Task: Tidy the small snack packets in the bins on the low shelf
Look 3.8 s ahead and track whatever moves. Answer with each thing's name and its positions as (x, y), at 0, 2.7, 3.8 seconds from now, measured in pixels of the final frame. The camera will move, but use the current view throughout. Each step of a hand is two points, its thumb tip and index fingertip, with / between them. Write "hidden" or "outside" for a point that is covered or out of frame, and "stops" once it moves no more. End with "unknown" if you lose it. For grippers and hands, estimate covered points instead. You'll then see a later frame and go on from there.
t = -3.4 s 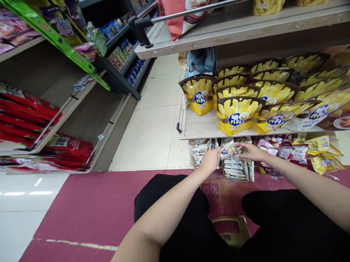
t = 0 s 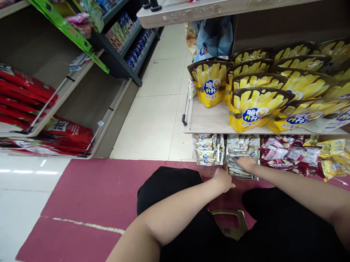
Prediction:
left hand: (236, 187)/(228, 179) (223, 161)/(224, 159) (233, 158)/(225, 162)
right hand: (242, 163)/(235, 161) (233, 163)/(230, 155) (246, 161)/(247, 168)

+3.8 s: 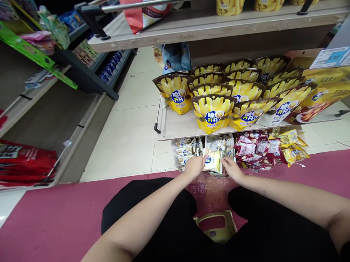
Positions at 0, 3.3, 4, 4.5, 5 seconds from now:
bunch of small cream snack packets: (212, 162) (201, 183) (198, 171) (208, 169) (209, 159)
left hand: (207, 157)/(202, 163) (204, 171)/(204, 170) (198, 159)/(200, 160) (204, 161)/(203, 164) (200, 155)/(198, 163)
right hand: (219, 159)/(221, 165) (226, 147)/(222, 146) unknown

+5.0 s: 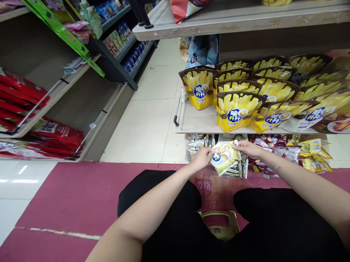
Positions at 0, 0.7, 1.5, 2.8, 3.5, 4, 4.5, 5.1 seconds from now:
bunch of small cream snack packets: (224, 158) (223, 152) hidden hidden hidden (212, 173) (238, 173) (247, 176)
small cream snack packet with blue logo: hidden hidden hidden hidden hidden (253, 162) (242, 166) (246, 156)
left hand: (215, 152)/(212, 160) (211, 164)/(213, 167) unknown
right hand: (232, 149)/(231, 150) (231, 164)/(227, 146) (228, 144)/(228, 141) unknown

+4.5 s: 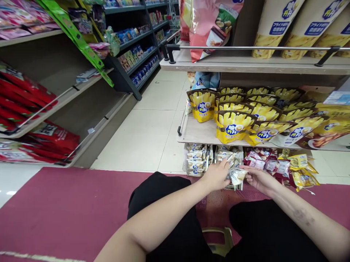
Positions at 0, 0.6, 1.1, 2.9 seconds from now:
bunch of small cream snack packets: (234, 182) (243, 184) (238, 169) hidden
small cream snack packet with blue logo: (238, 175) (242, 165) (240, 164) hidden
left hand: (230, 183)/(228, 167) (243, 177)/(243, 176) (233, 165)/(230, 172) (227, 206)/(233, 205)
right hand: (244, 170)/(242, 167) (247, 161)/(242, 164) (245, 162)/(242, 168) (242, 154)/(239, 151)

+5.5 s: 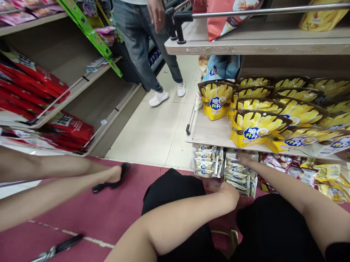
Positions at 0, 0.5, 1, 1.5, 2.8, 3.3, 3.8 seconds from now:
left hand: (229, 203)/(232, 201) (232, 202)/(236, 201) (230, 161)/(236, 161) (230, 167)/(234, 164) (234, 192)/(238, 179) (233, 194)/(237, 179) (231, 176)/(229, 163)

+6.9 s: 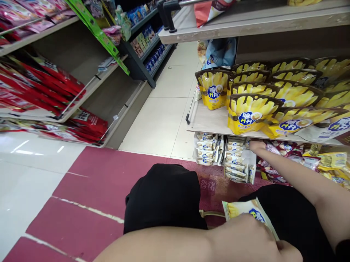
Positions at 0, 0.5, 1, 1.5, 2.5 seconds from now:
small pale yellow fries snack packets: (249, 215) (256, 218) (226, 164) (255, 167) (245, 164)
left hand: (275, 250)/(279, 248) (282, 258)/(284, 251) (229, 176)/(235, 165) (248, 177)/(250, 163) (245, 178)/(245, 188)

